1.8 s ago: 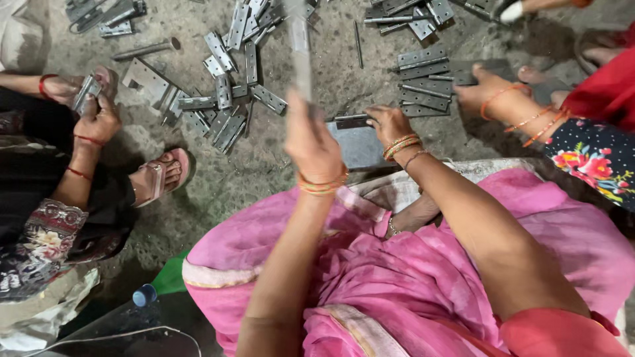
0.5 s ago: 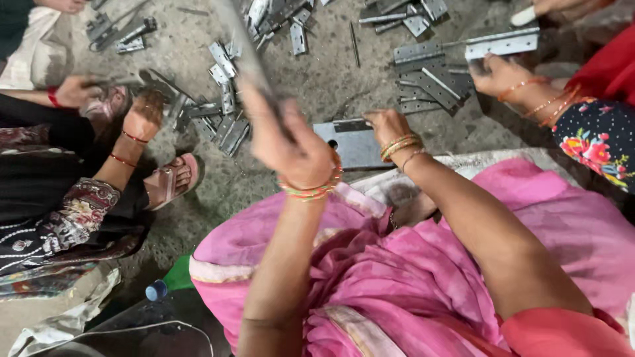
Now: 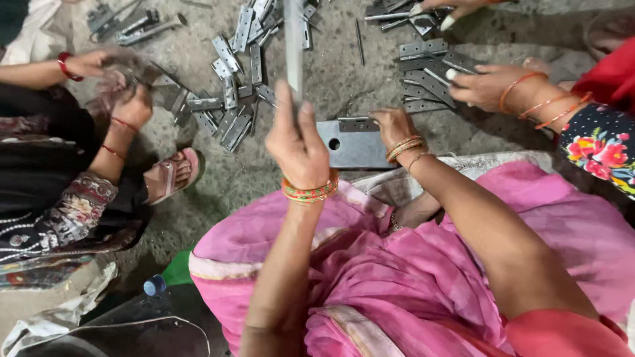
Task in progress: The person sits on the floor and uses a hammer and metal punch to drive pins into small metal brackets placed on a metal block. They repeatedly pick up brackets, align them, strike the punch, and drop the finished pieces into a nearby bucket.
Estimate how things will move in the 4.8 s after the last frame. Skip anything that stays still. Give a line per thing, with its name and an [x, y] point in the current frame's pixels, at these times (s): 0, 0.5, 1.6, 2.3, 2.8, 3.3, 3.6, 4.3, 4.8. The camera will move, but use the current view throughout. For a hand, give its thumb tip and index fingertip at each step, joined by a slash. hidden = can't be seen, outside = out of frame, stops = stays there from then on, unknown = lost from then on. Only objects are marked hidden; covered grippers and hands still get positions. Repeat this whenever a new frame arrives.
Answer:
long steel bolt used as hammer: [294, 55] [333, 123] [329, 116] [194, 162] [341, 112] [355, 117] [351, 122] [352, 147] [351, 119]
steel hinge with pin: [358, 124] [361, 123] [377, 102] [366, 110] [365, 113] [367, 115] [364, 121] [380, 122] [376, 130]
left hand: [302, 114]/[282, 91] [331, 152]/[324, 143] [356, 136]/[355, 136] [267, 140]/[258, 135] [340, 135]/[333, 139] [350, 149]/[344, 154] [346, 145]/[338, 146] [356, 144]/[352, 141] [350, 138]/[344, 146]
right hand: [379, 117]/[370, 114] [385, 121]/[372, 117] [380, 112]/[385, 89] [378, 116]/[379, 109] [378, 116]/[377, 109] [381, 118]/[381, 113] [373, 132]/[376, 111] [408, 130]/[414, 114] [377, 132]/[405, 107]

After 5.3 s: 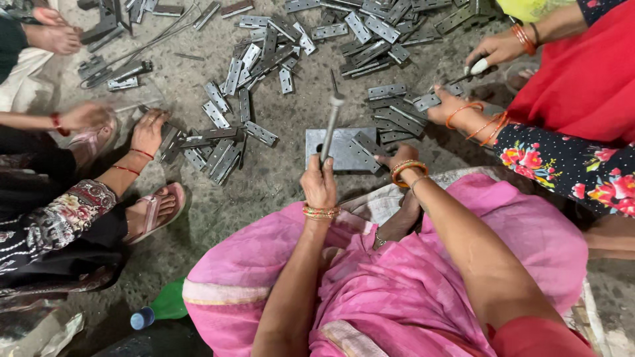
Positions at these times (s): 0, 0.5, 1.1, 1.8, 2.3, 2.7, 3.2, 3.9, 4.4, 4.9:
long steel bolt used as hammer: [329, 131] [355, 158] [346, 153] [277, 171] [283, 181] stops
steel hinge with pin: [368, 153] [373, 150] [376, 150] [384, 144] [379, 168] [376, 195] [368, 191] [352, 170] [349, 155] [351, 156]
left hand: [329, 157]/[326, 160] [337, 181]/[330, 178] [337, 174]/[331, 172] [297, 172]/[308, 182] [329, 161]/[325, 157] [373, 181]/[364, 168] [357, 173]/[355, 165] [339, 164]/[328, 152] [343, 156]/[346, 131] [340, 165]/[346, 139]
right hand: [369, 155]/[385, 145] [375, 152]/[391, 154] [376, 154]/[391, 151] [378, 147]/[386, 143] [380, 170]/[382, 170] [385, 197]/[383, 190] [390, 192]/[383, 190] [405, 181]/[403, 171] [411, 172]/[406, 174] [409, 173]/[405, 174]

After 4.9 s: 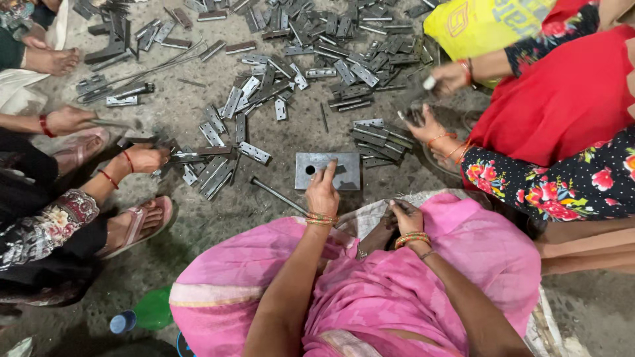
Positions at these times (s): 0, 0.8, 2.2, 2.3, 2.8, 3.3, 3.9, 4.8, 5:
steel hinge with pin: [337, 178] [333, 178] [317, 181] [317, 181] [317, 181] [318, 183] [317, 185] [321, 155] [270, 153]
left hand: [327, 186]/[334, 161] [326, 184]/[329, 163] [303, 177]/[297, 172] [304, 178]/[298, 172] [303, 175]/[296, 169] [304, 178]/[298, 177] [303, 180]/[299, 183] [302, 157]/[302, 159] [249, 174]/[250, 165]
right hand: [390, 195]/[386, 197] [390, 194]/[386, 199] [390, 195]/[386, 199] [391, 195]/[386, 198] [390, 195]/[385, 199] [389, 194]/[385, 196] [387, 191]/[384, 192] [388, 180]/[387, 186] [384, 174]/[383, 179]

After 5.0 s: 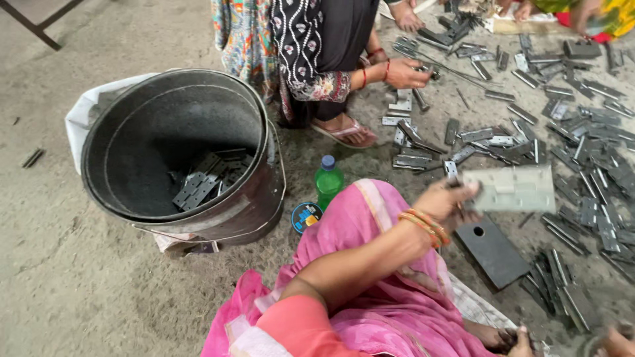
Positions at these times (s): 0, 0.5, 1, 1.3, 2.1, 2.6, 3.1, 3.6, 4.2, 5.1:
left hand: [476, 184]/[480, 180] [311, 122]/[331, 122] [466, 194]/[474, 212] [452, 247]/[455, 261] [446, 245]/[449, 263] unknown
right hand: [524, 306]/[517, 308] [525, 311]/[519, 312] [511, 315]/[517, 316] [502, 317]/[503, 314] [499, 311]/[500, 310] [496, 306]/[498, 310] [491, 298]/[491, 298] [487, 293]/[487, 293] [483, 303]/[482, 305] [503, 301]/[508, 303]

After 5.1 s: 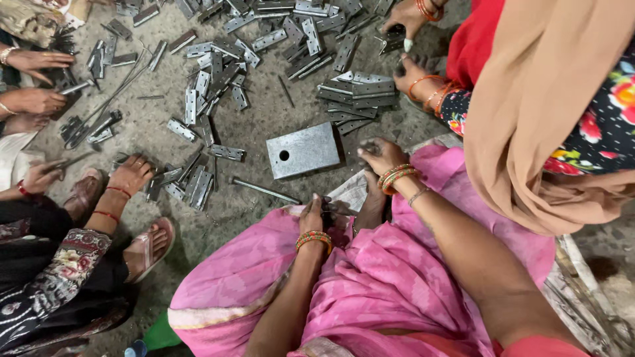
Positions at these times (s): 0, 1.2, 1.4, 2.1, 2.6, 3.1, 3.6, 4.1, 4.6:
stack of steel hinges: [342, 107] [342, 107] [342, 107] [344, 100] [339, 98] [370, 138] [375, 138] [378, 135] [360, 141]
left hand: [314, 194]/[328, 199] [352, 164]/[346, 159] [349, 153]/[344, 149] [336, 104]/[336, 83] [324, 105]/[329, 94] [352, 127]/[353, 123] [368, 109]/[371, 87] [354, 111]/[359, 103] [343, 129]/[343, 128]
right hand: [359, 149]/[362, 143] [356, 142]/[369, 127] [357, 142]/[369, 126] [355, 141]/[369, 126] [356, 143]/[367, 129] [364, 132]/[380, 129] [371, 137]/[387, 133] [376, 135]/[393, 130] [377, 117]/[386, 124]

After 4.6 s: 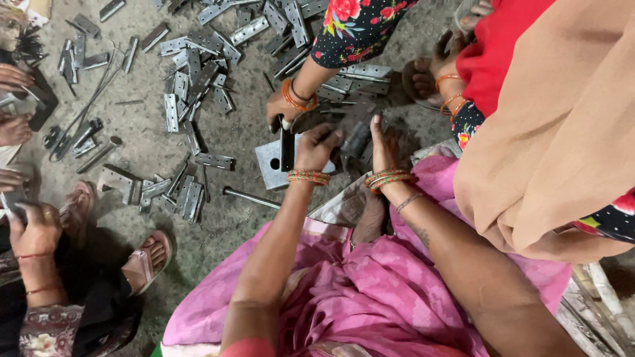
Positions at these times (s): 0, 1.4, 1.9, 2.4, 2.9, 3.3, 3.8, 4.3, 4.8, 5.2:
long steel bolt used as hammer: [253, 198] [253, 198] [253, 198] [253, 198] [255, 204] [253, 204] [250, 206] [154, 186] [283, 166] [300, 172]
stack of steel hinges: [357, 141] [371, 135] [372, 136] [355, 135] [340, 137] [323, 152] stops
left hand: [338, 130]/[338, 127] [343, 107]/[346, 106] [332, 109]/[334, 96] [316, 133]/[315, 126] [250, 189]/[249, 191] [268, 197]/[260, 199] [263, 190]/[254, 196] [210, 204]/[197, 190] [296, 197]/[288, 183] [310, 194]/[302, 178]
right hand: [375, 115]/[386, 119] [359, 129]/[378, 118] [360, 130]/[383, 120] [370, 106]/[361, 104] [330, 132]/[335, 117] [313, 158]/[313, 139] [312, 159]/[311, 139] [314, 161]/[314, 140] [312, 161]/[312, 143] [314, 158]/[316, 138]

